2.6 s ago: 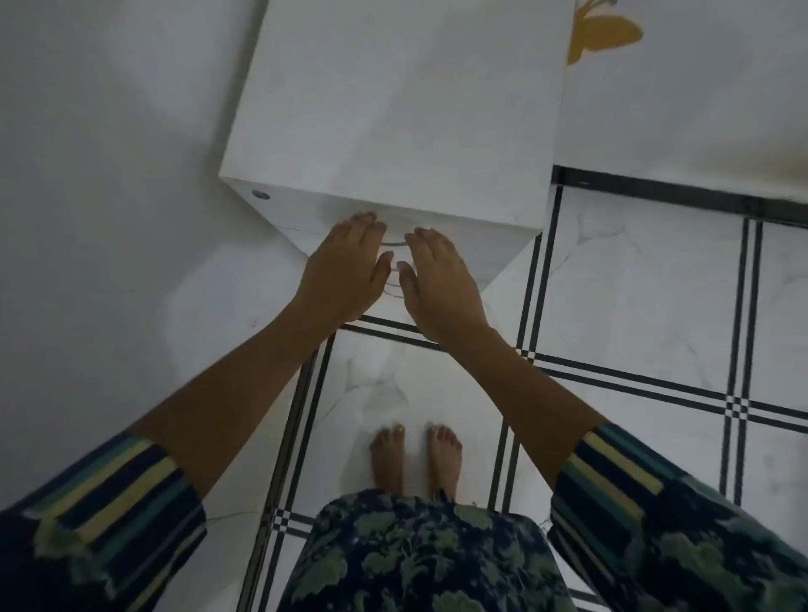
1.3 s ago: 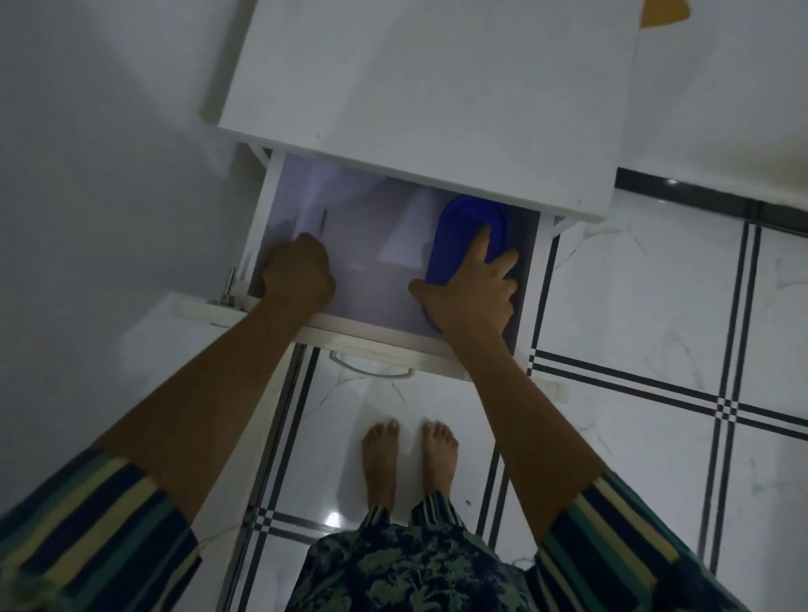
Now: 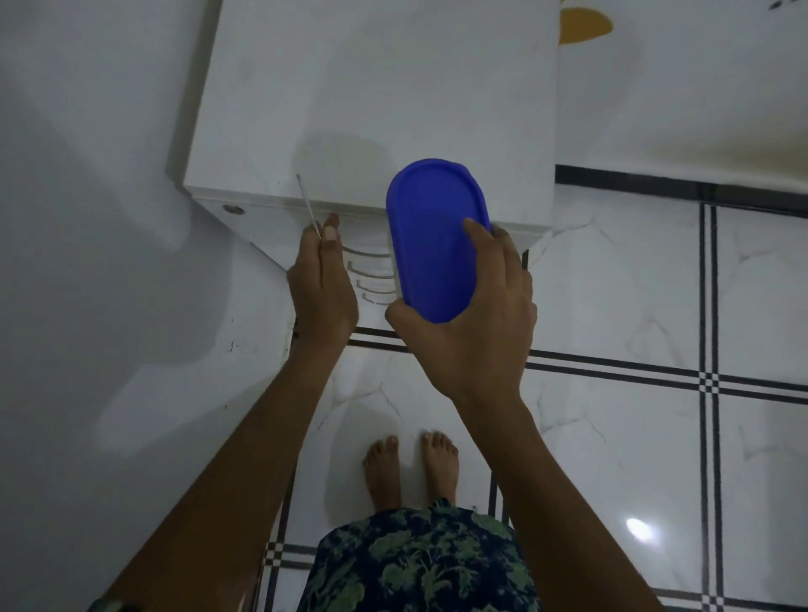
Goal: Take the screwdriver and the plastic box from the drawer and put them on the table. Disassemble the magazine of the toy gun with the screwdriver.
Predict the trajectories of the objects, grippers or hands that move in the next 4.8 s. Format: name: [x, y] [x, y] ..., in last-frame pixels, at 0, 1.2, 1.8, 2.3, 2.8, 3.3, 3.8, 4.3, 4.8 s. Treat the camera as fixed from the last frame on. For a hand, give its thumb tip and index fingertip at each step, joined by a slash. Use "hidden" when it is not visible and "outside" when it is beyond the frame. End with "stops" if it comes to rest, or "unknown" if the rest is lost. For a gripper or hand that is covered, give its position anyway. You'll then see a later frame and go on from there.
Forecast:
green-handled screwdriver: [314, 221] hidden hidden outside outside outside outside stops
plastic box with blue lid: [437, 242] hidden hidden hidden outside outside outside stops

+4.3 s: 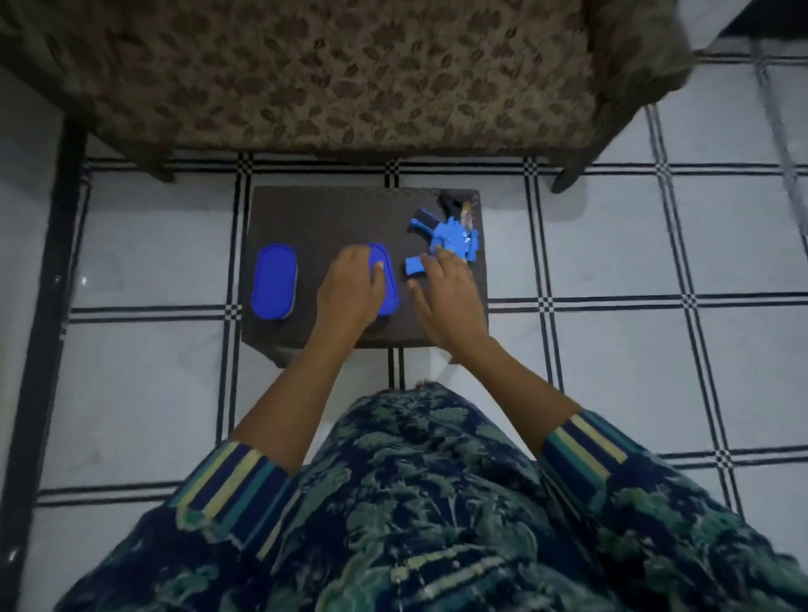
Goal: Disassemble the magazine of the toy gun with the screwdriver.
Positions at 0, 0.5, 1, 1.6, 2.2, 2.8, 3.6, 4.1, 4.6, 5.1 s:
left hand: [376, 264]/[368, 257] [482, 254]/[468, 245] [595, 190]/[574, 194] [554, 57]/[531, 71] [482, 34]/[468, 56] [423, 99]/[423, 123] [400, 164]/[407, 170] [388, 249]/[391, 261] [384, 210]/[387, 218] [377, 212]/[379, 219]
right hand: [414, 283]/[427, 260] [526, 270]/[530, 245] [643, 197]/[633, 177] [599, 37]/[579, 26] outside [420, 60]/[394, 81] [385, 162]/[378, 189] [379, 247]/[376, 266] [375, 199]/[370, 218] [345, 224]/[344, 237]

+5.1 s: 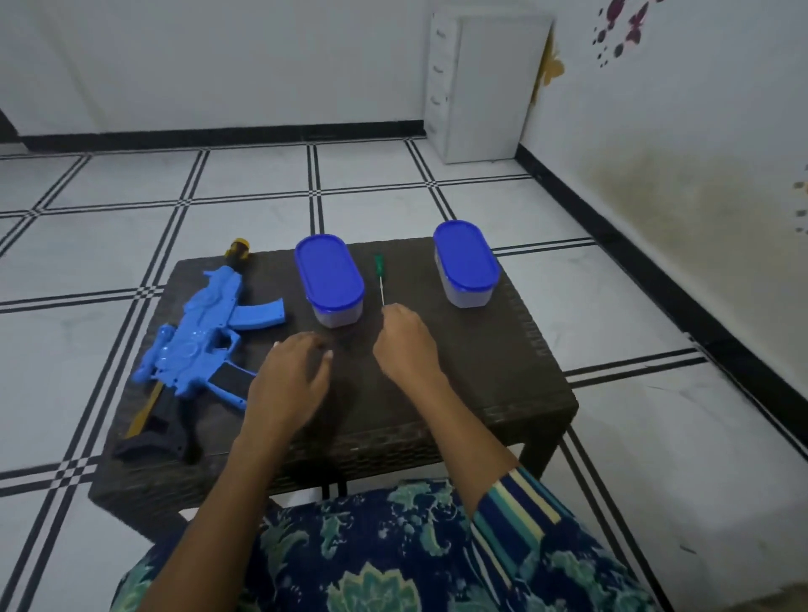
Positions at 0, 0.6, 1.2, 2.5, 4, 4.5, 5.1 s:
green-handled screwdriver: [380, 276] [381, 282] [382, 309] [276, 320] [247, 338] [247, 342] [254, 345]
left hand: [328, 355]/[326, 348] [328, 348]/[325, 346] [291, 362]/[280, 351] [252, 400]/[249, 356] [256, 398]/[250, 356] [257, 397]/[249, 355] [249, 387]/[249, 355]
right hand: [387, 335]/[385, 317] [377, 324]/[381, 310] [353, 327]/[370, 327] [256, 327]/[255, 307] [214, 328]/[215, 302] [222, 322]/[217, 306] [221, 328]/[224, 311]

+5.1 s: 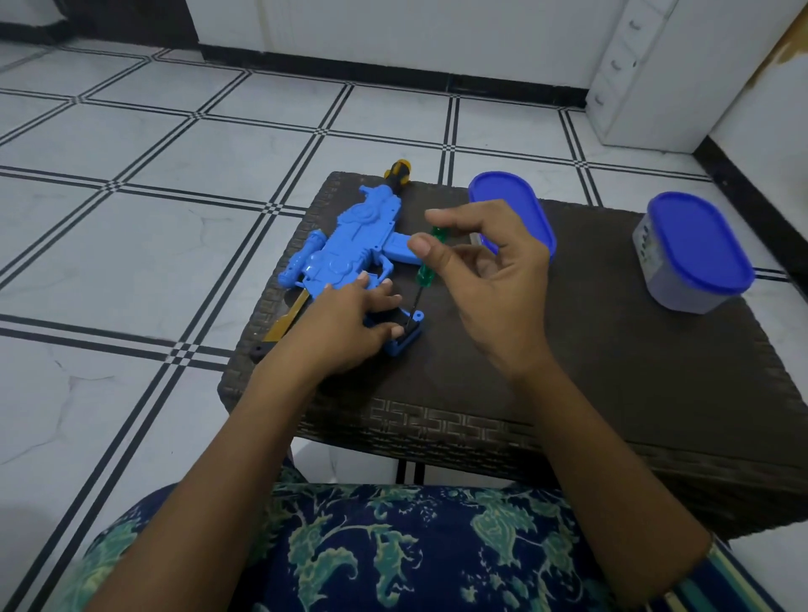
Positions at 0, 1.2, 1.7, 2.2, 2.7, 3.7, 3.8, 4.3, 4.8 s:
right hand: [419, 239]/[430, 218] [418, 239]/[420, 217] [414, 240]/[422, 219] [422, 237]/[424, 210] [433, 234]/[426, 219] [435, 234]/[439, 215] [433, 236]/[437, 217] [427, 241]/[437, 198] [423, 244]/[426, 213]

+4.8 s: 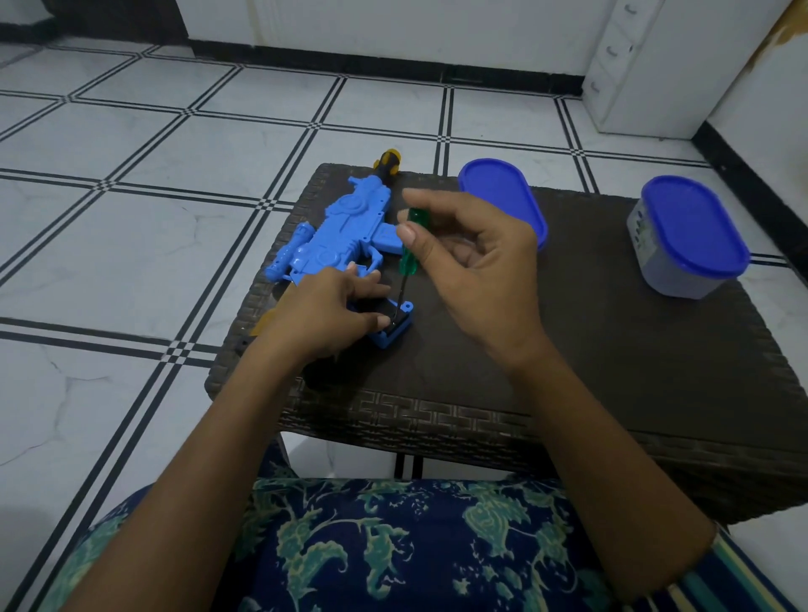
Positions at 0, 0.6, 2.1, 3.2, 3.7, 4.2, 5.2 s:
green-handled screwdriver: [407, 266] [407, 268] [411, 261] [446, 295] [500, 320] stops
blue toy gun: [342, 235] [342, 235] [342, 235] [342, 235] [337, 241] [412, 218] [403, 239]
left hand: [384, 319]/[392, 282] [384, 318]/[392, 281] [384, 319]/[392, 281] [391, 320]/[392, 284] [368, 348]/[363, 281] [412, 322]/[394, 252] [358, 311]/[381, 278]
right hand: [408, 231]/[410, 199] [406, 231]/[404, 200] [425, 224]/[425, 186] [448, 297]/[435, 273] [369, 343]/[384, 292] [418, 245]/[460, 190] [390, 272]/[402, 232]

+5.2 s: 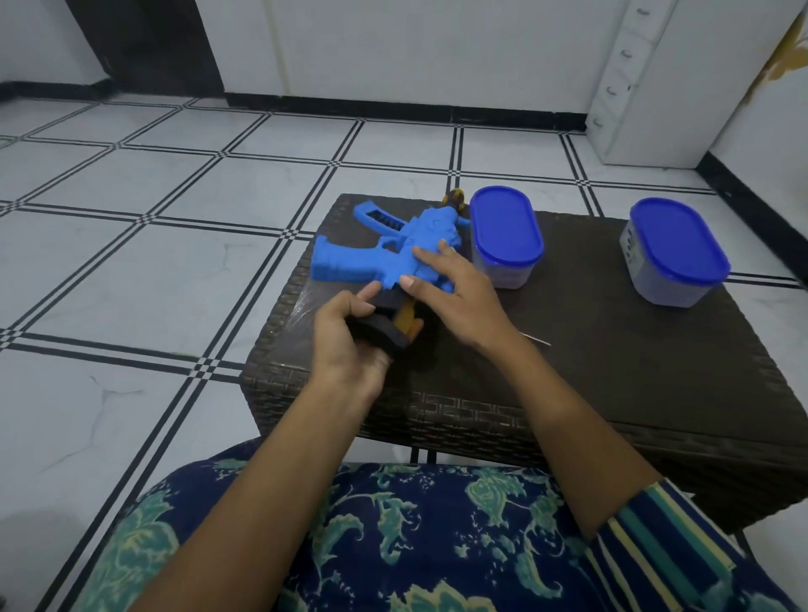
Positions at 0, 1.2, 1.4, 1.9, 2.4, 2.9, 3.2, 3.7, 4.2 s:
blue toy gun: [413, 252] [421, 253] [420, 246] [419, 205] [397, 210] [380, 241] [381, 241] [381, 242] [374, 247]
left hand: [374, 312]/[394, 285] [330, 270]/[334, 271] [387, 313]/[379, 262] [386, 250]/[379, 221] [324, 238]/[334, 236] [338, 284]/[317, 290] [328, 282]/[313, 294] [356, 324]/[353, 291] [353, 320]/[359, 317]
right hand: [402, 280]/[413, 248] [439, 251]/[445, 257] [445, 239]/[445, 248] [444, 220]/[435, 216] [376, 309]/[396, 243] [379, 322]/[386, 276] [377, 321]/[382, 276] [380, 324]/[382, 279] [384, 326]/[382, 281]

